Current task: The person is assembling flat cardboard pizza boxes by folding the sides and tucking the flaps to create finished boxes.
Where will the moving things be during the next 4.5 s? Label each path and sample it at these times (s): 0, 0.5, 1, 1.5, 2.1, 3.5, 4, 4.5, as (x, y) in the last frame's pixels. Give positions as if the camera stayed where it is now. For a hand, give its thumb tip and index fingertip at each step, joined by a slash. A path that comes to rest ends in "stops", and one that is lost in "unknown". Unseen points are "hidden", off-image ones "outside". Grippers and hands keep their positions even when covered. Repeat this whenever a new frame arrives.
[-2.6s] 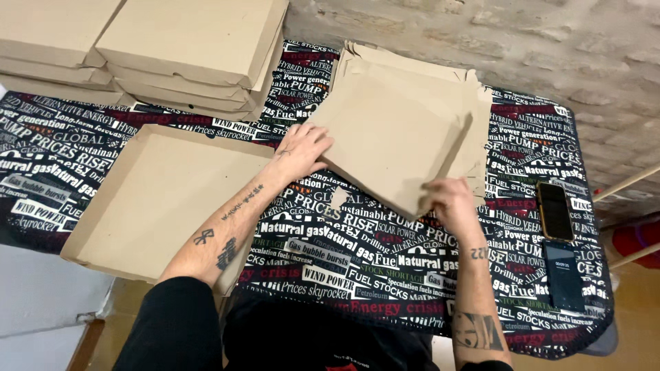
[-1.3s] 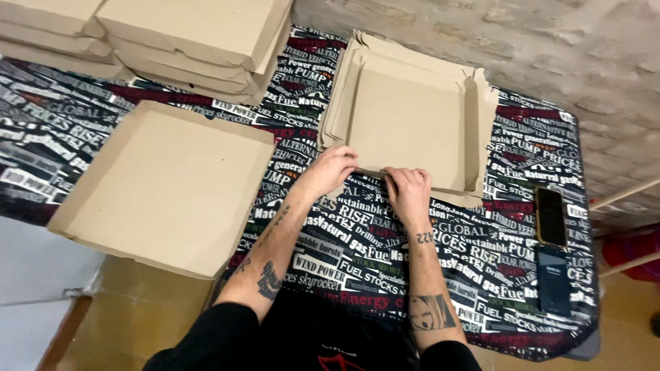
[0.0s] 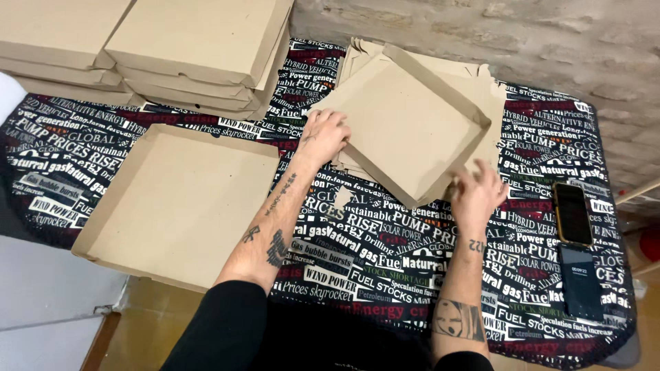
cardboard pizza box base: (400, 126) (414, 130) (415, 138) (394, 135) (403, 137) (400, 137) (405, 144) (402, 145)
cardboard pizza box lid: (180, 204) (180, 204) (180, 204) (180, 204) (180, 204) (180, 204) (178, 202) (207, 192)
left hand: (343, 146)/(344, 138) (339, 193)/(341, 167) (329, 181)/(338, 164) (340, 178)/(341, 174) (334, 191)/(334, 191) (324, 237)/(312, 206) (249, 272)/(241, 256) (167, 276)/(171, 264)
right hand: (457, 186)/(452, 180) (401, 190)/(398, 186) (404, 195)/(396, 186) (478, 180)/(483, 164) (400, 194)/(396, 189) (381, 202)/(375, 197) (474, 201)/(496, 202) (463, 206)/(467, 198)

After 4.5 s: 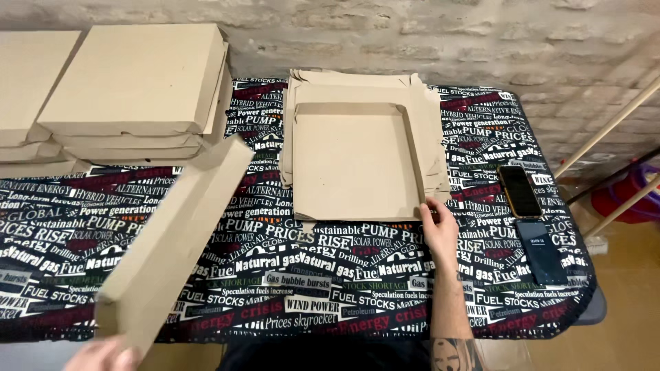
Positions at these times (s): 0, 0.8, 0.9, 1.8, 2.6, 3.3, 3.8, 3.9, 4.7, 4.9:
cardboard pizza box base: (356, 162) (351, 164) (351, 164) hidden (340, 224) hidden hidden hidden hidden hidden
cardboard pizza box lid: (173, 245) (412, 135) (408, 144) (355, 199) (338, 226) (341, 201) (338, 190) stops
left hand: (139, 345)/(142, 331) (314, 174)/(314, 171) (313, 181)/(317, 179) (286, 250)/(282, 260) (275, 272)/(255, 251) (293, 158)/(278, 166) (281, 139)/(275, 143) (280, 137)/(272, 143) (282, 131)/(280, 128) (277, 135)/(281, 136)
right hand: (423, 208)/(425, 199) (451, 212)/(447, 215) (450, 211)/(446, 213) (419, 250)/(420, 245) (399, 268)/(410, 244) (396, 156)/(407, 164) (400, 147)/(412, 153) (401, 145)/(402, 150) (402, 136)/(415, 140) (402, 136)/(413, 136)

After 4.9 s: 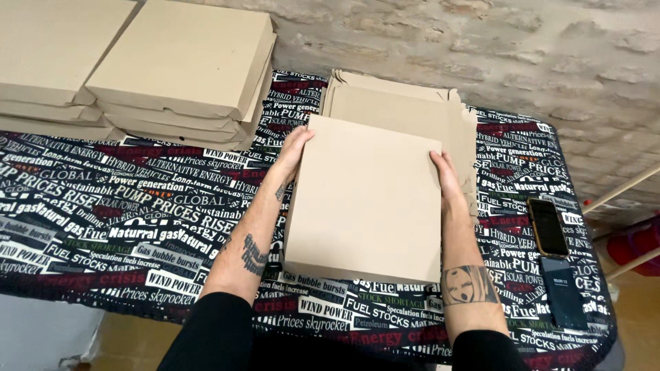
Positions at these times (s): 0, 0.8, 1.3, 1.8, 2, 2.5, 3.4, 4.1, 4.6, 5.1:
cardboard pizza box lid: (366, 196) (368, 210) (361, 215) (363, 207) (366, 200) (367, 201) (366, 205) (363, 199) (357, 201) (352, 201)
left hand: (312, 133)/(315, 134) (305, 139)/(308, 136) (303, 141)/(307, 134) (298, 136)/(299, 137) (301, 130)/(295, 133) (313, 264)/(287, 222) (297, 262)/(296, 224) (305, 252)/(292, 210) (253, 235)/(268, 219) (260, 242)/(266, 225)
right hand: (434, 152)/(444, 154) (434, 153)/(444, 149) (435, 153)/(438, 156) (432, 163)/(435, 161) (432, 172)/(436, 169) (431, 174)/(434, 173) (434, 263)/(430, 258) (429, 251)/(430, 242) (425, 251)/(426, 235) (423, 250)/(419, 237)

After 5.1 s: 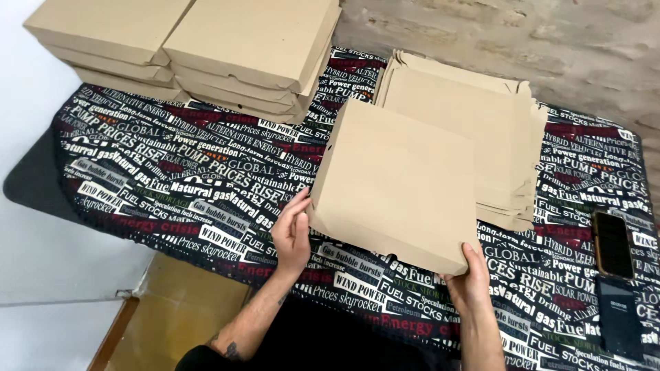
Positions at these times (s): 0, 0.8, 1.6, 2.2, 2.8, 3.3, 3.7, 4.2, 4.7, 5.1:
cardboard pizza box lid: (397, 185) (388, 189) (388, 191) (388, 192) (375, 149) (204, 48) (89, 31) outside outside outside
left hand: (302, 212)/(309, 198) (313, 244)/(311, 236) (300, 226)/(302, 216) (304, 220)/(290, 203) (291, 190)/(277, 164) (140, 121)/(129, 116) (145, 85)/(103, 98) (156, 44)/(117, 43) (242, 45)/(224, 23) (402, 180)/(394, 167)
right hand: (464, 246)/(461, 233) (460, 250)/(461, 234) (464, 248)/(464, 230) (463, 250)/(465, 230) (438, 221)/(449, 201) (382, 203)/(383, 175) (415, 250)/(411, 230) (429, 258)/(424, 242) (425, 256)/(421, 240) (422, 257)/(421, 241)

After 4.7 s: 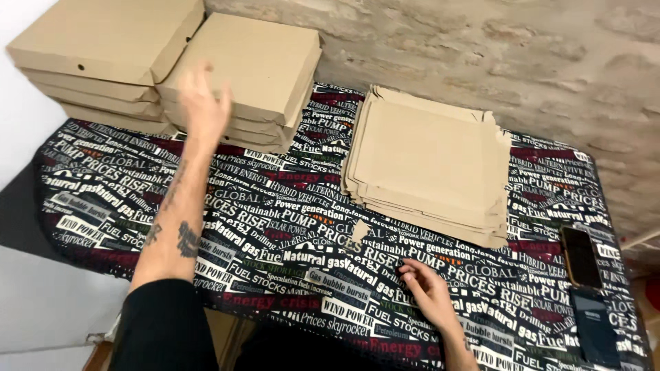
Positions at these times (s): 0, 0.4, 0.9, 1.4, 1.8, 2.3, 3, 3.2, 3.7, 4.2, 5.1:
cardboard pizza box blank: (428, 160) (435, 157) (440, 160) (397, 181) (404, 180) (415, 177) (416, 179) (417, 178) (402, 175) (413, 177) (428, 170)
left hand: (228, 83)/(212, 65) (382, 204)/(375, 192) (362, 178)/(366, 178) (308, 178)/(309, 176) (386, 266)/(385, 246) (371, 269)/(369, 258) (366, 243)/(363, 243) (368, 249)/(367, 244) (316, 205)/(317, 199) (321, 179)/(323, 172) (379, 238)/(378, 236)
right hand: (408, 276)/(403, 261) (405, 278)/(403, 262) (433, 271)/(442, 251) (433, 245)/(430, 237) (419, 243)/(421, 240) (417, 235)/(419, 233) (399, 243)/(402, 241) (393, 244)/(396, 242) (478, 243)/(476, 233) (435, 249)/(429, 234) (403, 227)/(412, 229)

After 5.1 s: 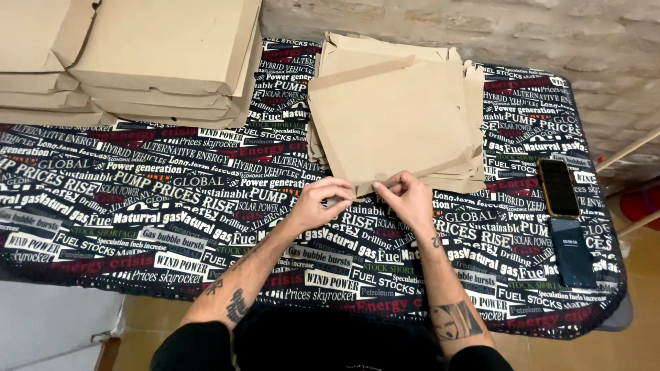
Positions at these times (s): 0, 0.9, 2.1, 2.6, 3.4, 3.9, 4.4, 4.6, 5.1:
cardboard pizza box blank: (387, 124) (386, 125) (374, 132) (346, 123) (399, 137) (399, 150) (352, 207) (358, 245) (364, 256)
left hand: (351, 203)/(351, 201) (343, 191)/(338, 191) (313, 191)/(313, 190) (331, 188)/(336, 171) (353, 207)/(350, 201) (339, 209)/(339, 208) (274, 272)/(277, 268) (280, 313)/(284, 311) (291, 323)/(293, 320)
right hand: (378, 186)/(388, 186) (370, 192)/(365, 190) (393, 205)/(391, 188) (404, 199)/(399, 178) (371, 203)/(372, 201) (363, 221)/(362, 208) (454, 224)/(456, 213) (439, 231)/(442, 210) (442, 222)/(446, 207)

